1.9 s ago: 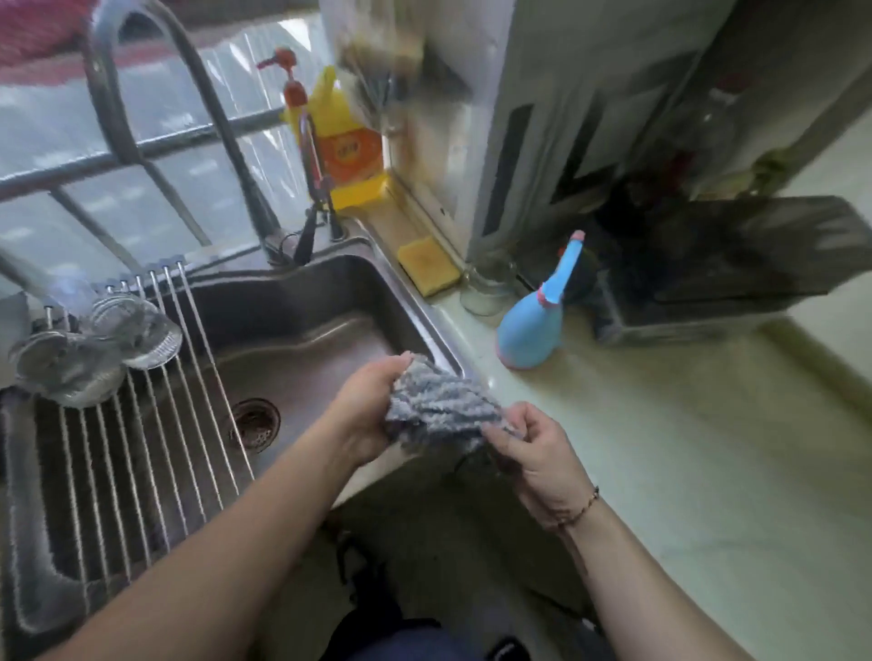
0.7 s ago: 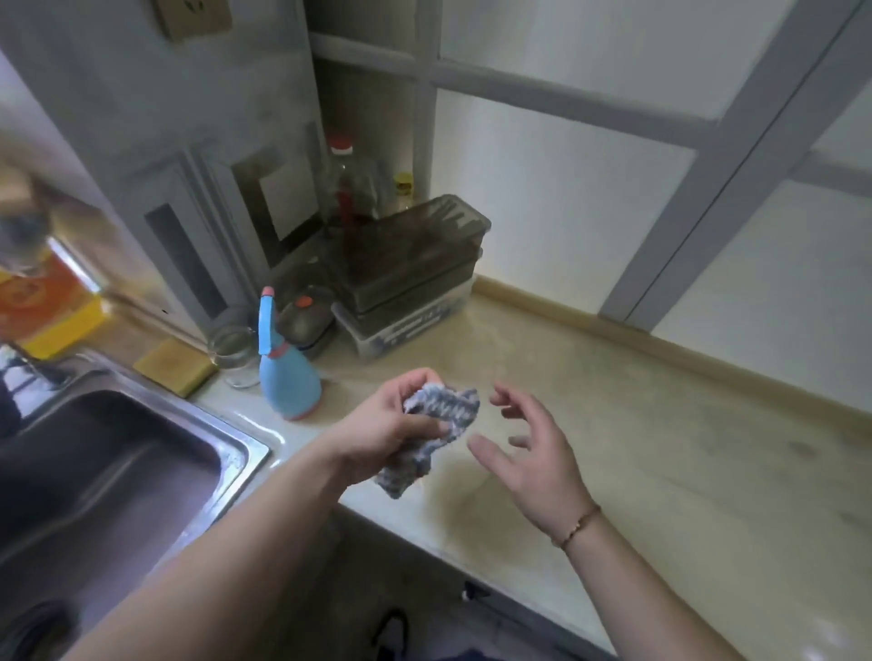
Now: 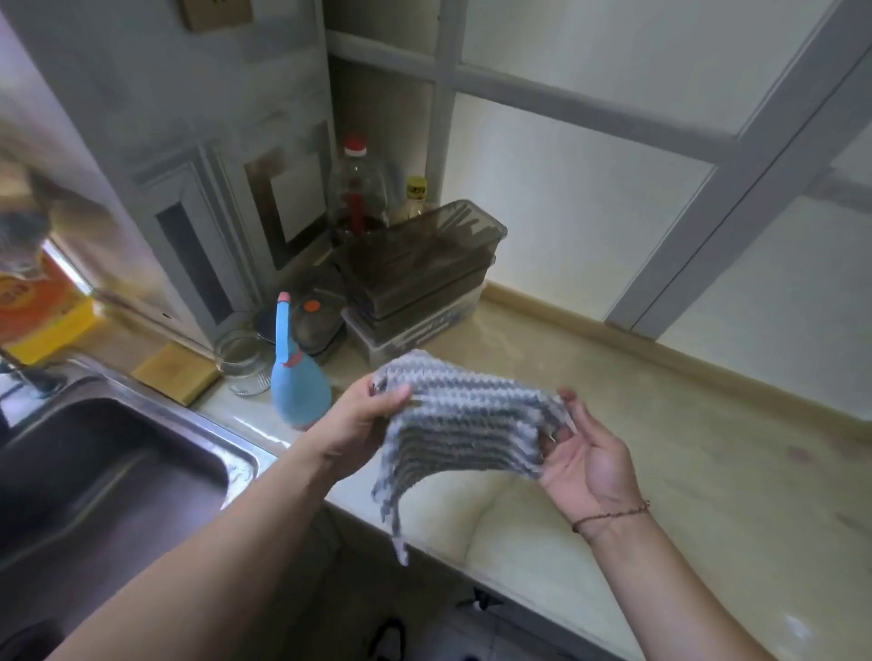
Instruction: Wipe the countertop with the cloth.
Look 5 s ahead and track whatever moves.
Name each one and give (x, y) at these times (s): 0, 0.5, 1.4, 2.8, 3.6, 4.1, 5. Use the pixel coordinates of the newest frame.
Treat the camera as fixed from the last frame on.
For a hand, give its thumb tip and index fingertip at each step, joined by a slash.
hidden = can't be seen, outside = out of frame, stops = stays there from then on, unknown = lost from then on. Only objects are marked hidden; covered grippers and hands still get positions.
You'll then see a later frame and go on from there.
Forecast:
grey and white striped cloth: (463, 423) (451, 451) (403, 428) (576, 526) (612, 534) (646, 557) outside
left hand: (426, 397)/(444, 384) (397, 458)/(405, 431) (394, 491)/(390, 493) (581, 603)/(558, 542) (641, 618)/(610, 559) (684, 630)/(644, 594) outside
right hand: (563, 401)/(546, 388) (519, 445)/(511, 422) (437, 441)/(432, 440) (588, 547)/(582, 503) (638, 570)/(617, 524) (666, 576)/(636, 538) outside

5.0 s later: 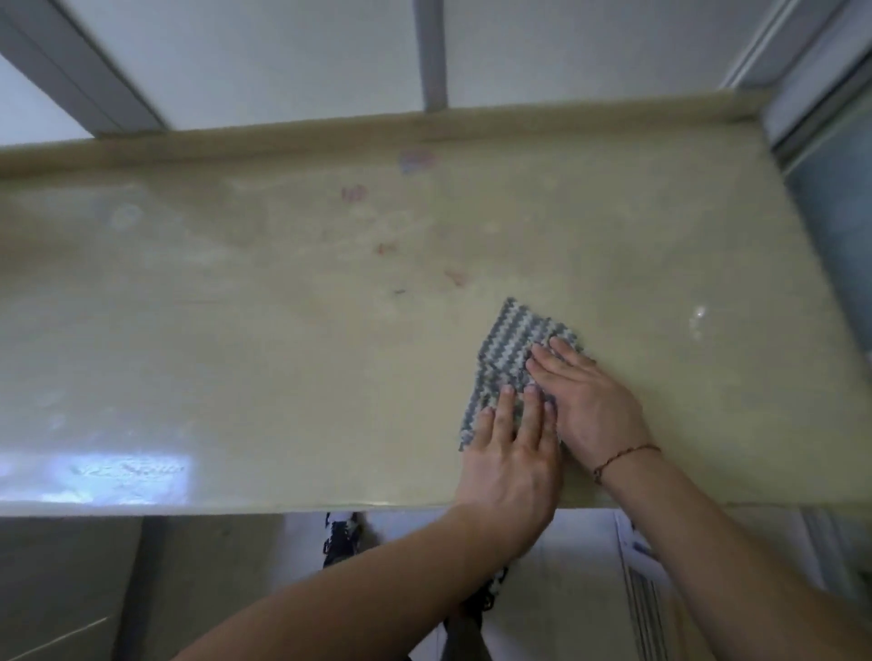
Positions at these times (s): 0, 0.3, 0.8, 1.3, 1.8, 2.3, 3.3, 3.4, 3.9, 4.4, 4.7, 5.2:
grey and white striped cloth: (515, 361) (670, 360) (819, 394) (713, 439) (560, 455) (578, 435) (539, 396) (540, 397) (555, 334) (536, 349) (627, 368) (788, 428)
left hand: (546, 456)/(533, 403) (692, 454)/(701, 394) (817, 484)/(830, 434) (660, 520)/(669, 494) (506, 555)/(529, 502) (497, 412)/(501, 386) (468, 431)/(458, 378) (478, 466)/(472, 431) (470, 304)/(470, 303) (484, 338)/(475, 298) (551, 362)/(546, 344) (725, 446)/(729, 418)
right hand: (551, 393)/(535, 373) (706, 396)/(691, 356) (843, 440)/(828, 411) (717, 495)/(708, 468) (575, 510)/(576, 485) (631, 428)/(641, 398) (615, 406)/(623, 394) (593, 480)/(602, 449) (638, 300)/(632, 309) (585, 342)/(598, 320) (689, 369)/(712, 364) (855, 416)/(854, 392)

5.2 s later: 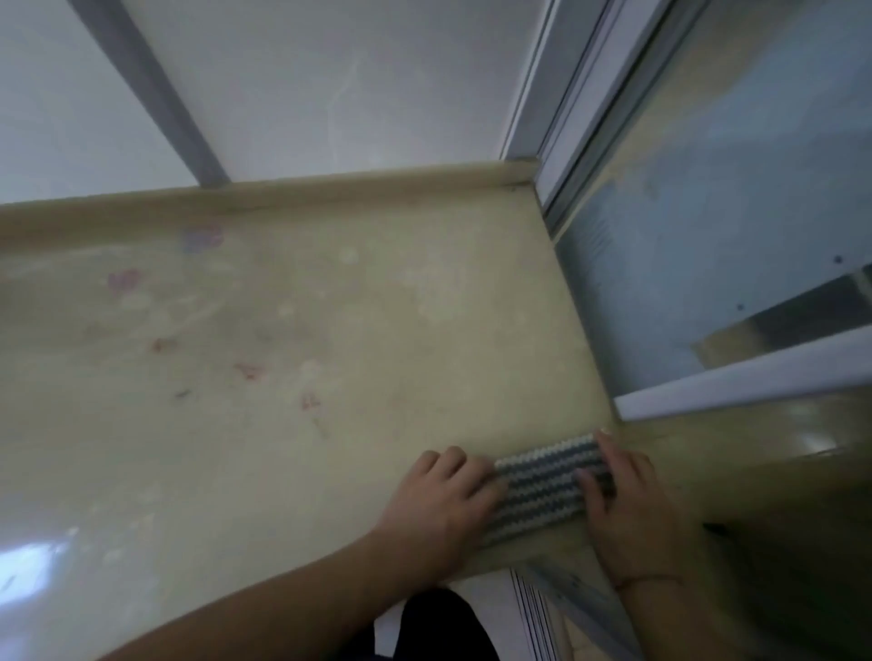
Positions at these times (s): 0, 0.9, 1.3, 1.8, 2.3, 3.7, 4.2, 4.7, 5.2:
grey and white striped cloth: (542, 487) (469, 295) (460, 205) (404, 213) (369, 213) (363, 497) (383, 551) (388, 575) (363, 575)
left hand: (492, 515)/(495, 487) (412, 285)/(418, 276) (402, 192)/(410, 188) (340, 199)/(333, 184) (334, 234)/(325, 216) (258, 610)/(286, 586) (341, 597)/(329, 566) (326, 565)/(307, 543) (304, 583)/(282, 559)
right hand: (588, 469)/(595, 440) (524, 278)/(525, 278) (509, 178)/(515, 175) (455, 192)/(468, 194) (417, 228)/(419, 210) (456, 497)/(452, 491) (469, 548)/(459, 549) (474, 555)/(465, 543) (442, 560)/(437, 545)

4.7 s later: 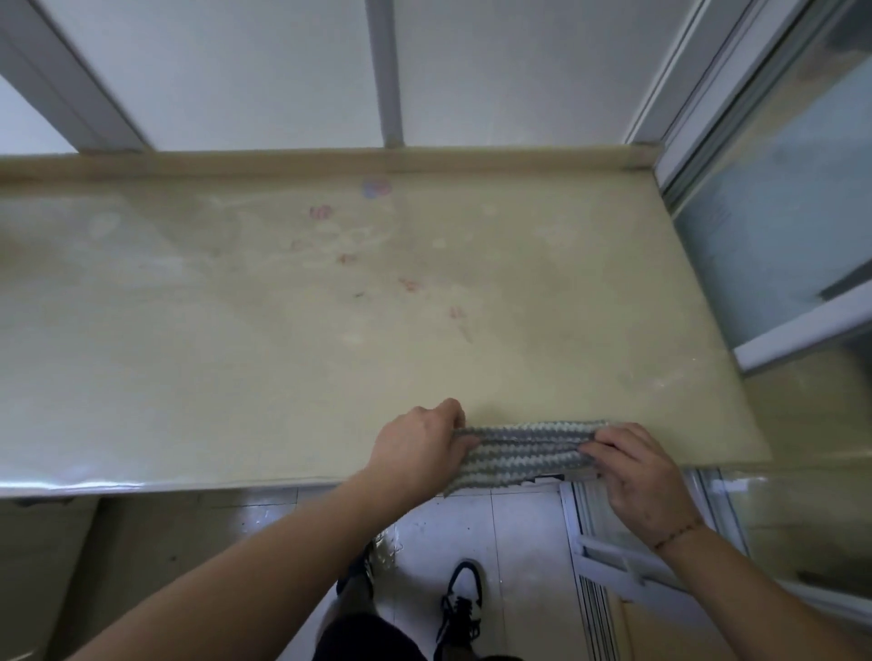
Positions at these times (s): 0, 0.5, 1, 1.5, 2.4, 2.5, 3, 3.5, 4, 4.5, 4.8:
grey and white striped cloth: (522, 452) (499, 450) (385, 451) (343, 243) (271, 187) (270, 198) (252, 314) (237, 438) (93, 463) (104, 274) (135, 196)
left hand: (476, 428)/(456, 413) (455, 442)/(433, 425) (326, 471)/(318, 455) (294, 230)/(287, 228) (215, 178)/(222, 174) (218, 194)/(222, 189) (194, 316)/(198, 305) (170, 438)/(176, 428) outside (33, 265)/(47, 264) (66, 187)/(78, 177)
right hand: (600, 448)/(587, 446) (570, 451)/(563, 442) (449, 439)/(449, 448) (396, 242)/(394, 244) (316, 201)/(321, 181) (320, 206)/(319, 199) (316, 329)/(308, 325) (330, 476)/(300, 466) (177, 472)/(161, 476) (175, 285)/(170, 279) (191, 190)/(193, 187)

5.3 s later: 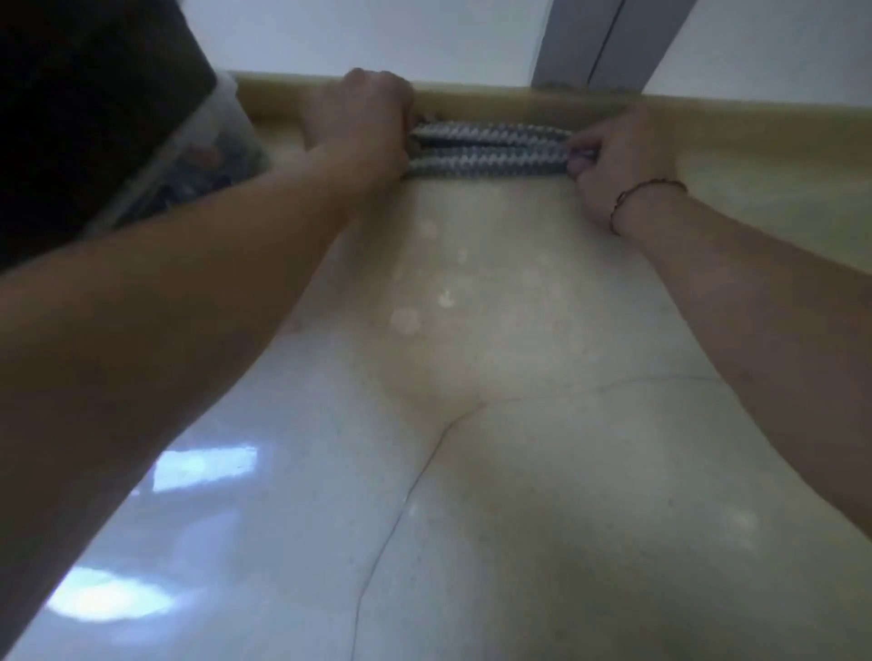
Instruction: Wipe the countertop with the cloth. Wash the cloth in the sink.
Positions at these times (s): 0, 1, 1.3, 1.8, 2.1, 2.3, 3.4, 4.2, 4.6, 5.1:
grey and white striped cloth: (488, 150) (467, 572) (474, 660) (164, 651) (196, 484) (213, 386) outside outside (42, 620) (59, 535)
left hand: (396, 135)/(404, 117) (369, 574)/(361, 522) outside/(368, 605) outside/(46, 625) (53, 560)/(57, 515) (96, 451)/(110, 409) outside outside outside outside
right hand: (583, 153)/(572, 141) (602, 610)/(554, 572) outside outside (339, 490)/(302, 468) (330, 342)/(306, 329) outside (164, 619)/(100, 592) outside/(33, 617) (29, 568)/(26, 515)

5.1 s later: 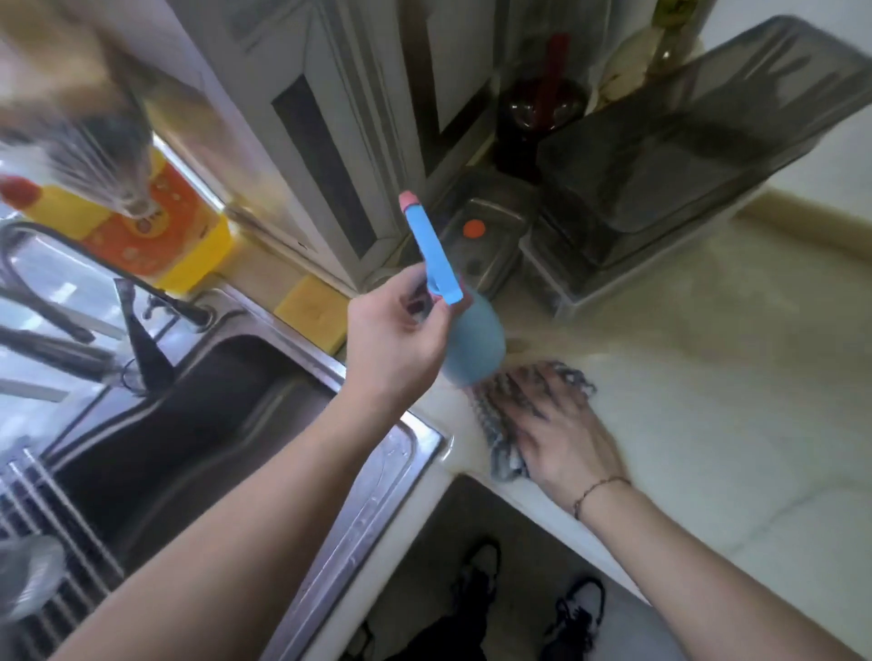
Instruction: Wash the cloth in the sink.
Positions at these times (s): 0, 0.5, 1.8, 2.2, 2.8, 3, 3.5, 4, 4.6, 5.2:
grey and white striped cloth: (529, 416) (472, 408) (625, 499) (706, 391) (808, 299) (687, 490) (802, 285) (706, 627) outside outside
blue spray bottle: (461, 320) (417, 298) (443, 359) stops
left hand: (455, 290)/(457, 283) (404, 258)/(403, 256) (545, 514)/(552, 461) (546, 521)/(549, 432) (544, 510)/(553, 424) (542, 524)/(554, 434) (540, 530)/(554, 439) (628, 509)/(595, 447) (674, 503)/(644, 427) (678, 502)/(664, 449)
right hand: (517, 426)/(501, 393) (475, 434)/(454, 403) (611, 523)/(595, 472) (685, 415)/(671, 378) (788, 312)/(779, 278) (715, 522)/(667, 480) (818, 289)/(793, 263) outside/(695, 647) outside outside/(845, 616)

